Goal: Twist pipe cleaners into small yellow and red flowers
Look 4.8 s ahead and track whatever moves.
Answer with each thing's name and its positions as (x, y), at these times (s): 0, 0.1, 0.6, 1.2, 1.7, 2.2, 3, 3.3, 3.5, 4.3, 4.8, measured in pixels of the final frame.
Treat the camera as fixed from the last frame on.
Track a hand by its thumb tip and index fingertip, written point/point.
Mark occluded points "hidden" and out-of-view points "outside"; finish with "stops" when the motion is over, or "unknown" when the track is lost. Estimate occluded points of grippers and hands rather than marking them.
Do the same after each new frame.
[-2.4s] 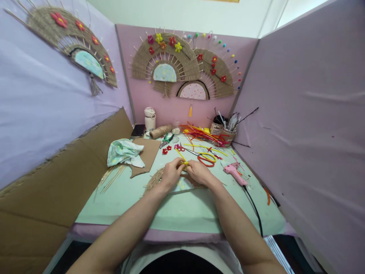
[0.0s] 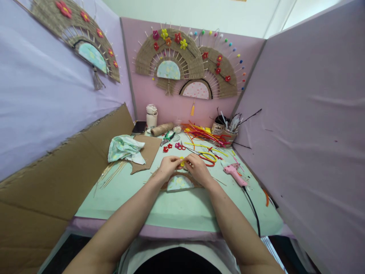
left hand: (186, 159)/(184, 161) (186, 160)/(184, 163) (183, 158)/(185, 158) (183, 160)/(186, 160) (183, 159)/(183, 161) (185, 160)/(184, 159) (181, 154)/(183, 157) (185, 160)/(184, 159) (185, 160)/(183, 159) (186, 163)/(186, 162) (182, 167)/(185, 168)

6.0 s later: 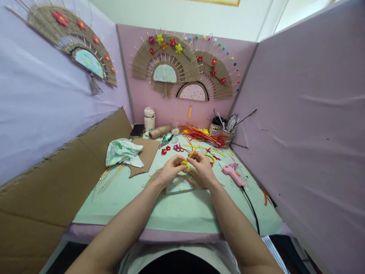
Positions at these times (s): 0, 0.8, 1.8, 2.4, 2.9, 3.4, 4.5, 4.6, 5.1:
left hand: (188, 166)/(185, 161) (186, 164)/(184, 160) (184, 161)/(181, 159) (185, 161)/(182, 160) (184, 162)/(183, 160) (184, 162)/(183, 161) (182, 159)/(181, 158) (183, 161)/(181, 158) (189, 168)/(188, 166)
right hand: (188, 158)/(189, 158) (189, 158)/(190, 157) (187, 161)/(187, 162) (187, 161)/(186, 164) (186, 163)/(186, 165) (185, 162)/(184, 166) (185, 159)/(186, 164) stops

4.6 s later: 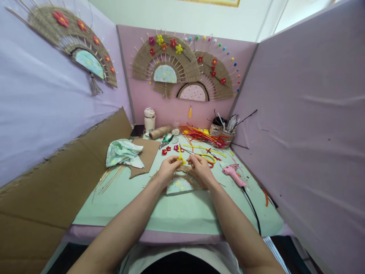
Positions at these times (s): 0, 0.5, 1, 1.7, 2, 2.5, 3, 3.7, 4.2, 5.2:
yellow pipe cleaner flower: (182, 160) (187, 167) (183, 161) (183, 160) (183, 159) (181, 159) (181, 161) (182, 159) (186, 164) (185, 163)
left hand: (184, 162)/(181, 159) (189, 169)/(188, 167) (183, 160)/(182, 160) (183, 160)/(183, 162) (182, 161)/(182, 161) (182, 160)/(181, 157) (182, 159)/(179, 159) (182, 160)/(179, 158) (187, 166)/(187, 163) (187, 166)/(184, 163)
right hand: (190, 156)/(187, 162) (187, 162)/(187, 164) (186, 161)/(187, 163) (186, 160)/(186, 162) (185, 161)/(185, 162) (183, 161)/(186, 161) (184, 161)/(186, 163) (187, 159)/(185, 162) (188, 158)/(190, 150) (188, 159)/(186, 163)

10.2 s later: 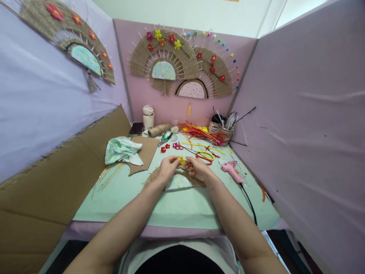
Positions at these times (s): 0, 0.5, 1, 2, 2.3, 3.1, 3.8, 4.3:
left hand: (182, 159)/(182, 159) (182, 161)/(183, 162) (182, 159)/(181, 160) (182, 158)/(181, 160) (173, 150)/(180, 157) (181, 160)/(178, 161) (183, 160)/(185, 158) (179, 163)/(184, 163)
right hand: (185, 158)/(186, 163) (183, 163)/(186, 164) (185, 161)/(183, 162) (185, 156)/(185, 162) (188, 153)/(186, 159) (181, 162)/(183, 155) (185, 158)/(186, 158) (183, 159)/(186, 160)

